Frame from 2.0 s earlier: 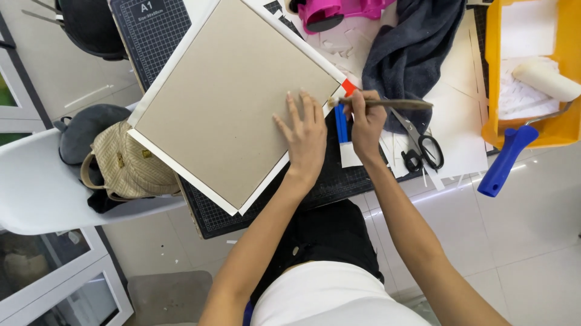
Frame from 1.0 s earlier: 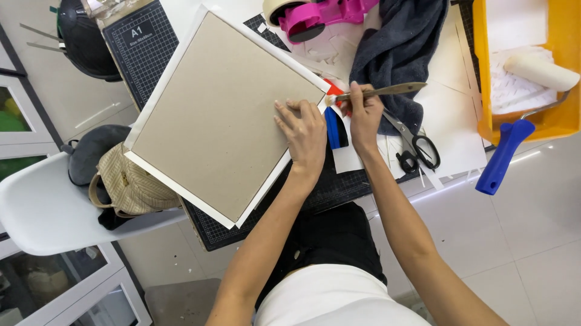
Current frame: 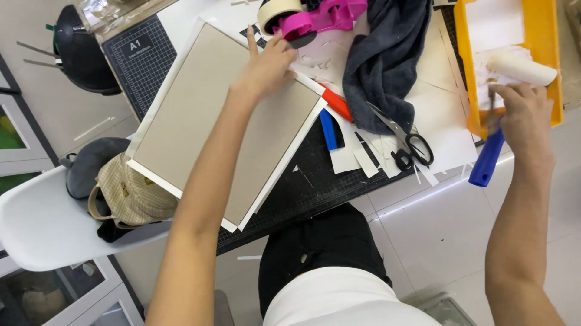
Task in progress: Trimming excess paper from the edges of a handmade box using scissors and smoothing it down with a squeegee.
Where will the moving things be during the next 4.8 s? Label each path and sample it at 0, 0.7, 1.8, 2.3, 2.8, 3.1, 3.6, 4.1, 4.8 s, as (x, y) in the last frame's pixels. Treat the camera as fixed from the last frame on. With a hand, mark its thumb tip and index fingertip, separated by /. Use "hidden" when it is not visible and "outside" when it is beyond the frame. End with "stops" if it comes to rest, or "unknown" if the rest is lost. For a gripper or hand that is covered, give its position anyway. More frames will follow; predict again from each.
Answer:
grey cardboard panel with white paper edges: (227, 124) (206, 148) stops
wooden-handled glue brush: (492, 110) (478, 122) stops
blue and black squeegee: (331, 129) (324, 127) (262, 133) (277, 154) (246, 42) (240, 59) (222, 71) (248, 87) (263, 176)
left hand: (291, 74)/(294, 57) (219, 76)/(212, 54) (232, 78)/(225, 55) (230, 77)/(223, 54) (252, 80)/(215, 53) (251, 87)/(212, 54) (231, 99)/(200, 45) (234, 64)/(211, 40) (237, 61)/(220, 43)
right hand: (498, 99)/(490, 87) (312, 138)/(327, 120) (265, 135)/(255, 118) (276, 152)/(276, 147) (248, 46)/(247, 17) (240, 65)/(230, 43) (222, 68)/(212, 46) (246, 94)/(240, 75) (266, 174)/(257, 160)

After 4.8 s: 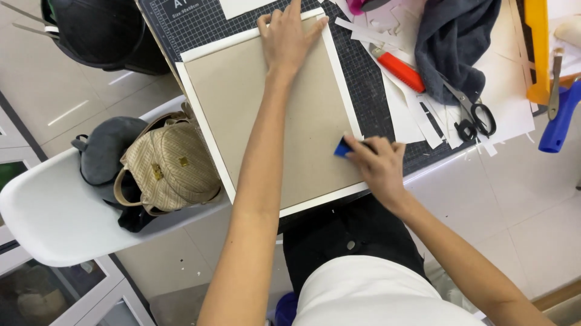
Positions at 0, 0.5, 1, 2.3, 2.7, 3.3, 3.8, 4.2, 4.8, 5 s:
blue and black squeegee: (349, 147) (369, 149) (360, 149) hidden (378, 173) (396, 180) (397, 181) (386, 182) (347, 198) (402, 156)
right hand: (353, 145)/(350, 129) (367, 162)/(365, 146) (367, 144)/(358, 139) unknown

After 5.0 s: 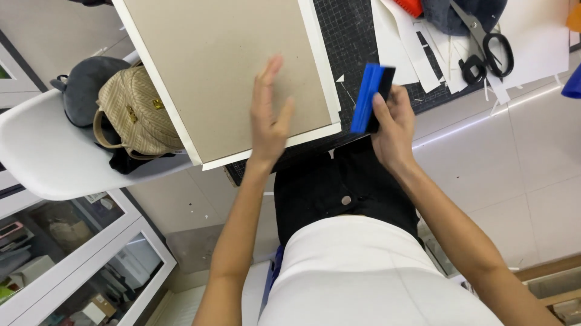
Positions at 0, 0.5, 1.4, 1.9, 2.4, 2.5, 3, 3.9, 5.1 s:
blue and black squeegee: (372, 98) (354, 86) (331, 9) outside outside outside outside (342, 113) (356, 118)
left hand: (288, 99)/(280, 59) (327, 87)/(313, 55) (331, 85)/(313, 51) (339, 84)/(311, 48) (336, 87)/(311, 52) (331, 87)/(307, 55) (312, 94)/(285, 65) (300, 91)/(279, 64) (306, 88)/(289, 58)
right hand: (369, 104)/(375, 90) (344, 100)/(356, 77) (321, 20)/outside outside outside outside outside (339, 110)/(330, 86) (353, 117)/(361, 92)

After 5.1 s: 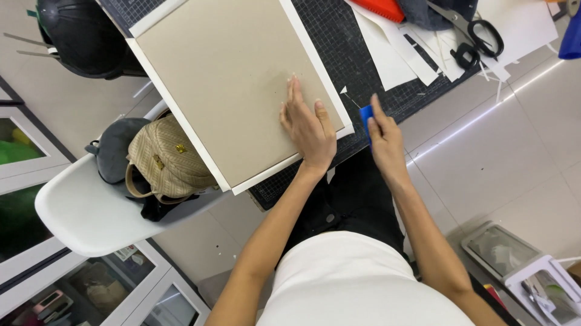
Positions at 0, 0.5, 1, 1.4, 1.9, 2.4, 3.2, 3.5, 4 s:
grey cardboard panel with white paper edges: (238, 78) (249, 79) (204, 79) (246, 92) stops
blue and black squeegee: (368, 122) (332, 180) outside (336, 17) outside (344, 105) outside outside outside
left hand: (317, 103)/(297, 80) outside (169, 154)/(172, 151) (305, 169)/(325, 174) outside outside outside outside outside
right hand: (365, 122)/(367, 98) (313, 176)/(319, 173) (240, 1)/outside outside/(327, 10) outside (344, 110)/(332, 88) outside outside outside

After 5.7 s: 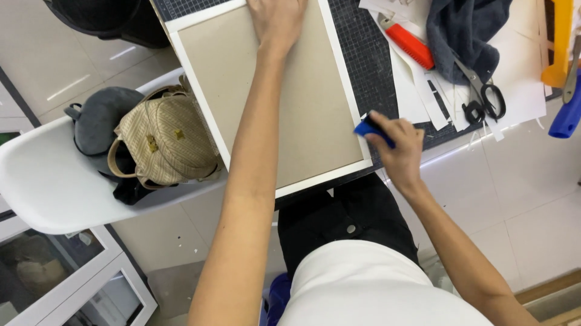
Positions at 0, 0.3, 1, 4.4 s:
blue and black squeegee: (372, 129) (358, 125) (331, 32) (391, 119)
right hand: (367, 136)/(371, 114) (362, 123)/(359, 115) (339, 56)/(331, 45) (378, 132)/(386, 121)

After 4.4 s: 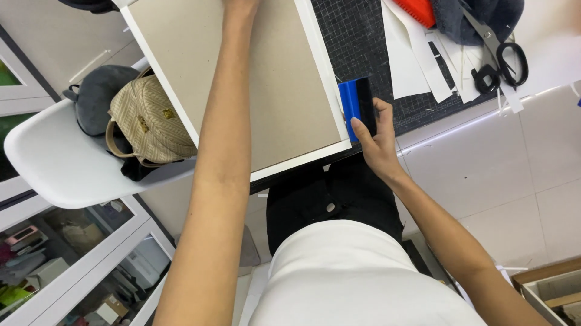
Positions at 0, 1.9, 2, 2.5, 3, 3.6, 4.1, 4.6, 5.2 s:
grey cardboard panel with white paper edges: (243, 72) (243, 72) (243, 72) (243, 72) (243, 72) (240, 80) (253, 98) (259, 110) (256, 100)
blue and black squeegee: (357, 109) outside outside outside (365, 7) (358, 84) stops
black-handled scissors: (495, 53) (495, 53) (495, 53) (495, 53) (495, 53) (489, 51) (396, 144) (388, 143) (382, 136)
left hand: (245, 1)/outside outside outside outside outside (329, 154)/(329, 150) (332, 152)/(331, 146) (333, 153)/(333, 144) (301, 158)/(282, 138)
right hand: (358, 117)/(368, 103) outside outside outside (375, 15)/outside (493, 84)/(496, 50) (395, 172)/(401, 145) (387, 158)/(390, 146) (369, 161)/(378, 125)

